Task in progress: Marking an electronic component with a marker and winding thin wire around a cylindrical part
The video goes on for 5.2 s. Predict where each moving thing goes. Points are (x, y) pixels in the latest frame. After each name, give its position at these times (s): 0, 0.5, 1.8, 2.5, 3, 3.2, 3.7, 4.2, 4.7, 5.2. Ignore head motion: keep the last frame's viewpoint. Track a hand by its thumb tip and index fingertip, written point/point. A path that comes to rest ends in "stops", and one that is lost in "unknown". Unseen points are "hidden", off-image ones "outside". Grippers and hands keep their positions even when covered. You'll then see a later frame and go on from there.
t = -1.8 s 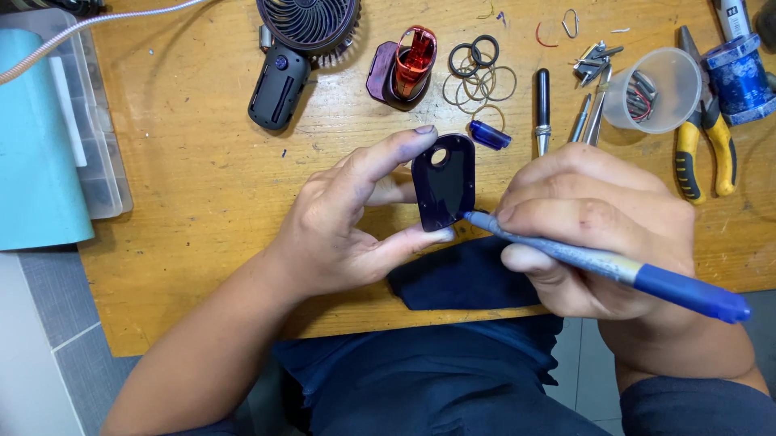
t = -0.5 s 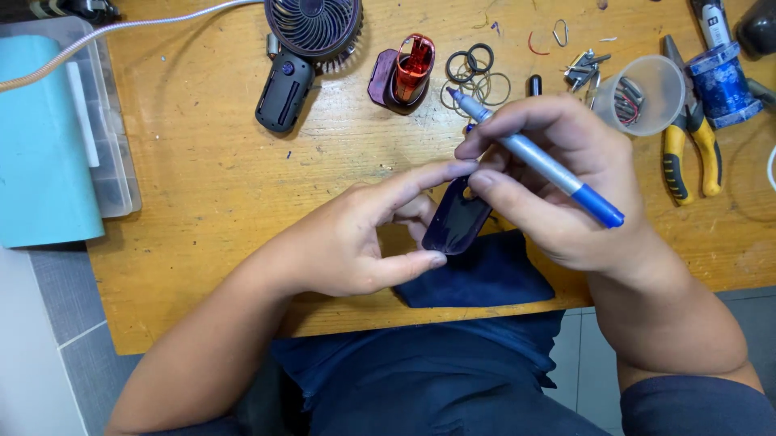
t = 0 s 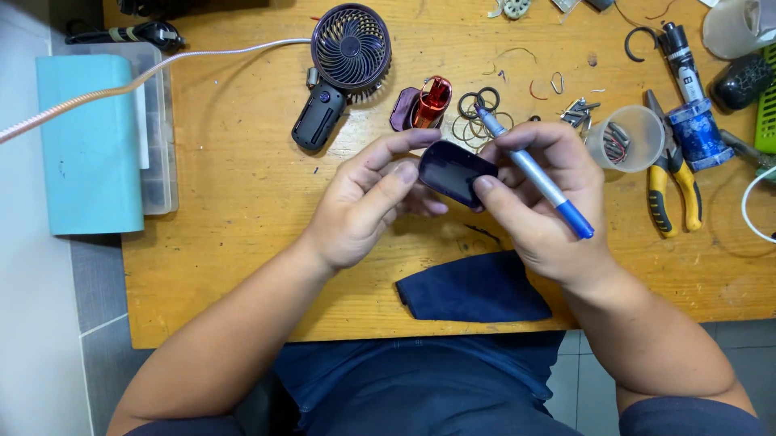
dark purple plastic cover: (457, 173) (426, 183) (460, 202) stops
blue and silver marker: (533, 171) (609, 168) (544, 249) (537, 252) (544, 252) (542, 253) (544, 238) (552, 237) (553, 240) (545, 254)
left hand: (412, 170)/(436, 135) (405, 177)/(455, 160) (430, 214)/(468, 210) (430, 222)/(470, 198) (428, 216)/(467, 196) (428, 214)/(466, 200) (429, 215)/(471, 202) (432, 218)/(475, 204) (434, 219)/(474, 198) (434, 215)/(474, 204)
right hand: (480, 183)/(503, 143) (581, 161)/(569, 125) (497, 237)/(500, 220) (496, 241)/(499, 228) (503, 251)/(496, 229) (501, 252)/(493, 227) (505, 235)/(502, 209) (514, 234)/(511, 206) (510, 237)/(510, 209) (501, 251)/(494, 229)

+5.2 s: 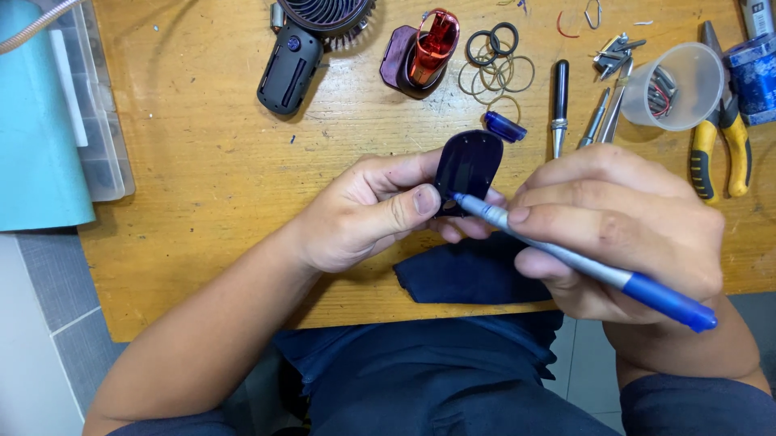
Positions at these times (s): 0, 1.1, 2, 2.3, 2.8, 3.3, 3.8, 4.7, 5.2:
blue and silver marker: (580, 260) (580, 259) (591, 237) (607, 243) (574, 264) (632, 237) (650, 224) (652, 217) (615, 260)
left hand: (434, 200)/(484, 181) (438, 200)/(487, 179) (437, 205)/(489, 181) (434, 202)/(483, 167) (433, 200)/(483, 167) (433, 205)/(480, 162) (433, 209)/(483, 169) (442, 212)/(476, 159) (428, 200)/(480, 158)
right hand: (522, 256)/(512, 222) (522, 258)/(511, 223) (540, 238)/(541, 192) (555, 233)/(561, 188) (521, 262)/(511, 221) (576, 222)/(577, 176) (600, 216)/(599, 174) (599, 203)/(587, 174) (549, 256)/(552, 205)

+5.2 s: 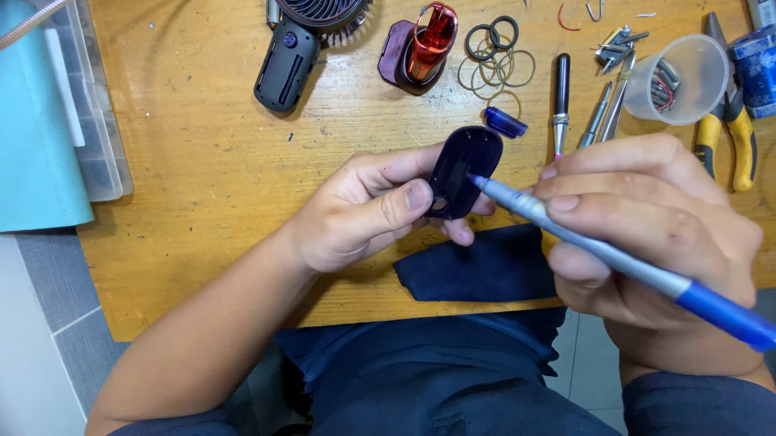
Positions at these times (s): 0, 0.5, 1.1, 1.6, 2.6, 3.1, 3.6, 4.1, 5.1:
dark purple plastic cover: (464, 172) (464, 166) (466, 165) (449, 168) (451, 168) (457, 165) (458, 163) (458, 168) (458, 177)
blue and silver marker: (616, 257) (569, 264) (566, 260) (551, 274) (551, 275) (563, 266) (575, 266) (571, 265) (565, 258)
left hand: (427, 197)/(479, 154) (426, 193)/(476, 156) (428, 192)/(476, 156) (414, 197)/(462, 155) (413, 198)/(464, 157) (419, 193)/(471, 148) (423, 192)/(471, 145) (419, 192)/(466, 149) (419, 196)/(468, 159)
right hand: (549, 253)/(552, 201) (515, 267)/(501, 221) (514, 262)/(503, 216) (502, 283)/(494, 240) (500, 281)/(491, 238) (510, 263)/(500, 226) (519, 265)/(509, 222) (514, 266)/(506, 222) (516, 256)/(512, 215)

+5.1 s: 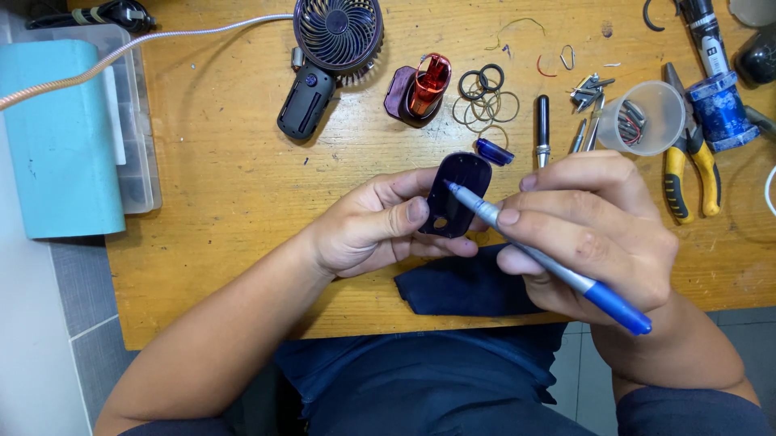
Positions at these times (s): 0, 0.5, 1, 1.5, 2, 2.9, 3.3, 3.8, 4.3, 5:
blue and silver marker: (546, 257) (554, 249) (554, 262) (546, 261) (556, 249) (556, 258) (574, 240) (562, 255) (557, 254) (573, 244)
right hand: (505, 256)/(501, 221) (511, 249)/(507, 213) (508, 264)/(497, 231) (498, 262)/(490, 228) (509, 248)/(505, 212) (504, 256)/(497, 225) (526, 238)/(524, 198) (511, 255)/(505, 221) (504, 255)/(497, 223) (525, 241)/(518, 203)

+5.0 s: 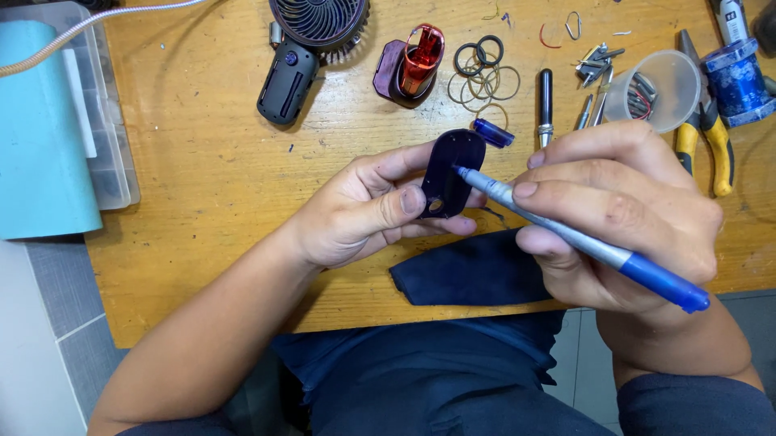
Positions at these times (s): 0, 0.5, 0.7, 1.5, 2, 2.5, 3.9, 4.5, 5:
blue and silver marker: (580, 239) (581, 260) (578, 248) (579, 263) (588, 256) (586, 239) (576, 236) (568, 246) (608, 226)
right hand: (527, 236)/(519, 192) (524, 257)/(511, 226) (523, 239)/(516, 202) (519, 256)/(511, 220) (530, 249)/(522, 215) (530, 230)/(527, 190) (522, 236)/(515, 191) (515, 245)/(507, 207) (541, 222)/(534, 189)

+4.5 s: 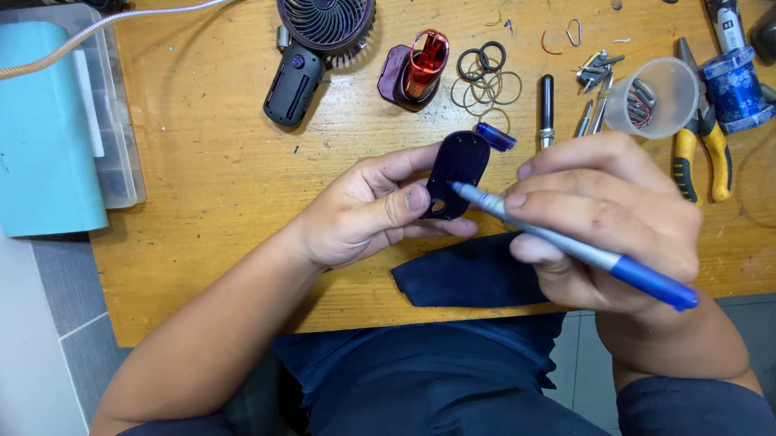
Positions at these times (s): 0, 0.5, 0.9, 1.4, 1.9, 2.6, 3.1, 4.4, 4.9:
dark purple plastic cover: (457, 174) (457, 179) (449, 178) (447, 178) (431, 175) stops
blue and silver marker: (570, 245) (609, 225) (650, 169) (590, 207) (518, 124) (528, 180) (529, 200) (484, 196) (488, 205)
translucent blue marker cap: (495, 137) (495, 137) (495, 137) (495, 137) (495, 137) (416, 153) (411, 152) (419, 154) (425, 163)
left hand: (423, 200)/(460, 151) (424, 200)/(465, 156) (417, 185)/(461, 157) (417, 187)/(459, 154) (432, 203)/(433, 152) (402, 149)/(418, 136) (393, 142)/(418, 136) (403, 134)/(427, 146) (411, 142)/(434, 153)
right hand: (518, 244)/(510, 206) (543, 221)/(536, 189) (605, 158)/(586, 136) (529, 208)/(524, 179) (492, 149)/(499, 114) (477, 207)/(478, 162) (516, 231)/(471, 192) unknown

